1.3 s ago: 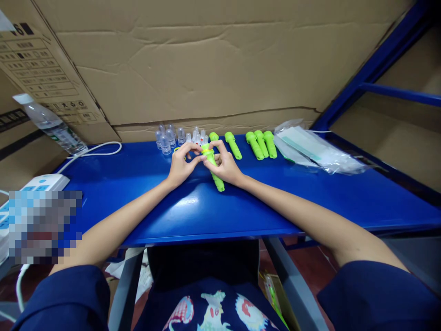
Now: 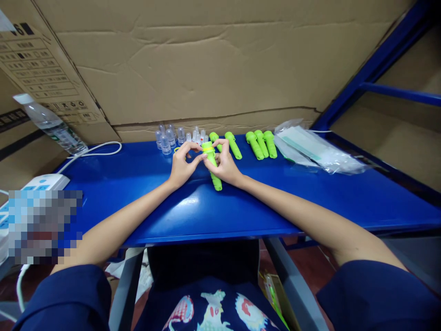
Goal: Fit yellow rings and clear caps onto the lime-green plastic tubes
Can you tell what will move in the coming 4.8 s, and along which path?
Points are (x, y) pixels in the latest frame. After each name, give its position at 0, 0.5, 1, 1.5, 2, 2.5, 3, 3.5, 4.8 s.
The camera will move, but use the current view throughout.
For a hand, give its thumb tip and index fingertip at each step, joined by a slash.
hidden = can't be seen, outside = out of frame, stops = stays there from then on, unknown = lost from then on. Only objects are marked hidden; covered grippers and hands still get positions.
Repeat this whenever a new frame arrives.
right hand: (199, 160)/(211, 148) (200, 160)/(212, 149) (201, 160)/(212, 149) (199, 160)/(212, 149) (199, 160)/(210, 150) (200, 159)/(210, 149) (200, 158)/(210, 150) (200, 159)/(210, 148) (205, 151)/(201, 147)

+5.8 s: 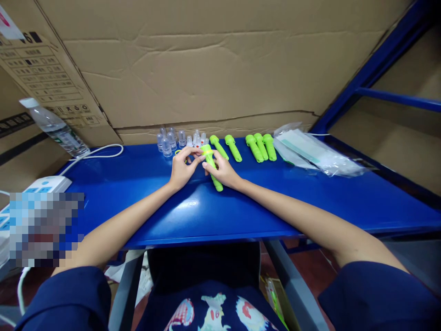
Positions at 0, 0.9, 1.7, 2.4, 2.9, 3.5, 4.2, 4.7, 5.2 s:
lime-green plastic tube: (212, 168) (214, 169) (213, 170) (210, 168) (210, 168) (211, 166) (213, 169) (242, 139) (241, 146)
yellow ring: (207, 152) (208, 153) (208, 154) (208, 151) (208, 151) (208, 150) (210, 152) (244, 125) (239, 137)
left hand: (206, 155)/(203, 154) (205, 156)/(204, 156) (205, 156)/(203, 156) (205, 155)/(203, 152) (206, 155)/(203, 152) (205, 155)/(201, 150) (206, 155)/(204, 155) (188, 149)/(189, 150) (188, 163)/(186, 163)
right hand: (201, 165)/(204, 157) (202, 165)/(204, 158) (201, 166)/(204, 156) (200, 162)/(210, 152) (200, 162)/(210, 151) (199, 164)/(210, 147) (200, 166)/(202, 147) (237, 134)/(245, 117) (237, 149)/(242, 133)

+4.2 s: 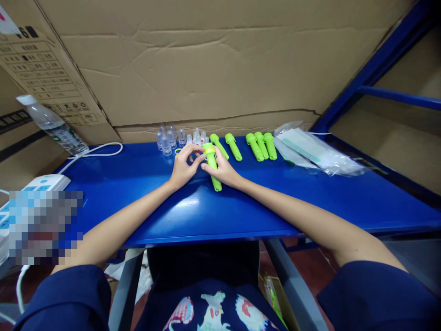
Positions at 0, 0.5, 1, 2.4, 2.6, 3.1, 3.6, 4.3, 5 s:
lime-green plastic tube: (213, 167) (242, 137) (241, 145) stops
lime-green plastic tube: (255, 147) hidden hidden (250, 143) (235, 142) (211, 167) stops
yellow ring: (209, 151) (245, 124) (240, 135) (236, 138) stops
yellow ring: hidden (184, 161) hidden (182, 157) (185, 151) (194, 150) stops
left hand: (206, 154)/(204, 153) (188, 148)/(189, 149) (187, 162)/(185, 161) (179, 157)/(184, 155) (184, 152)/(188, 148) (195, 152)/(196, 147) (199, 155)/(197, 146) (199, 156)/(196, 147) (200, 159)/(198, 150)
right hand: (200, 165)/(201, 145) (237, 133)/(246, 116) (237, 148)/(243, 132) (246, 140)/(253, 130) (229, 141)/(233, 127) (205, 168)/(199, 154) (204, 168)/(200, 155) (205, 166)/(201, 154) (205, 168)/(200, 147)

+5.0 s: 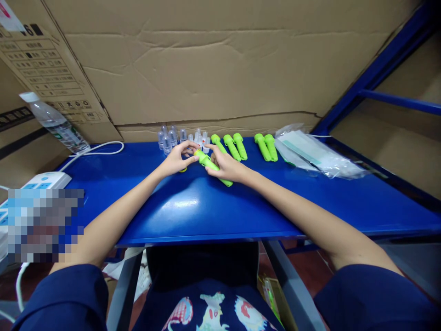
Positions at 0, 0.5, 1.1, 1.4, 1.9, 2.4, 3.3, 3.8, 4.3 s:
yellow ring: (196, 153) (200, 155) (204, 149) (204, 151) (205, 151) (206, 150) (210, 146) stops
left hand: (201, 159)/(199, 150) (205, 162)/(203, 151) (204, 154)/(199, 148) (204, 155)/(201, 149) (204, 155)/(201, 149) (206, 157)/(205, 147) (207, 163)/(214, 140) (206, 164)/(219, 148) (210, 170)/(225, 156)
right hand: (206, 168)/(201, 147) (207, 169)/(200, 154) (202, 164)/(203, 148) (205, 167)/(201, 146) (204, 167)/(204, 152) (205, 165)/(202, 148) (205, 161)/(216, 148) stops

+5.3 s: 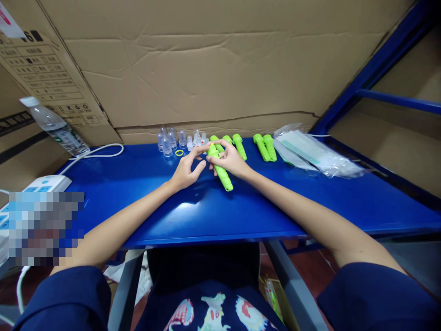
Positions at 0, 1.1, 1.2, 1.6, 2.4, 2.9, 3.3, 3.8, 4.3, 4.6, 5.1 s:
lime-green plastic tube: (220, 168) (217, 173) (216, 174) (216, 174) (215, 177) (216, 173) (216, 171) (218, 169) (217, 174) stops
yellow ring: (211, 146) (207, 152) (206, 152) (207, 152) (204, 154) (204, 151) (206, 151) (208, 152) hidden hidden hidden
left hand: (206, 163)/(211, 150) (207, 152)/(208, 142) (206, 153)/(207, 141) (205, 153)/(213, 143) (202, 155)/(214, 150) (208, 154)/(216, 152) (202, 148)/(217, 152) (206, 153)/(203, 147) (204, 156)/(205, 157) (202, 162)/(206, 162) (201, 162)/(203, 165)
right hand: (204, 161)/(209, 146) (202, 169)/(202, 152) (202, 170)/(203, 152) (201, 169)/(205, 151) (197, 170)/(207, 153) (198, 162)/(209, 149) (199, 164)/(208, 149) (200, 163)/(214, 153) (205, 166)/(205, 155) stops

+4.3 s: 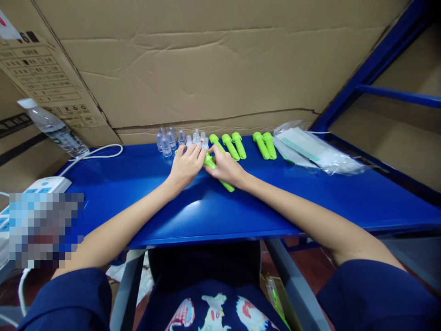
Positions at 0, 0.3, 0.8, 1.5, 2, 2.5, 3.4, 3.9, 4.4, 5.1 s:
right hand: (205, 165)/(205, 155) (206, 169)/(205, 158) (206, 168)/(205, 155) (204, 159)/(209, 147) (199, 158)/(205, 151) (201, 158)/(205, 153) (200, 160)/(205, 147) (201, 162)/(205, 148) stops

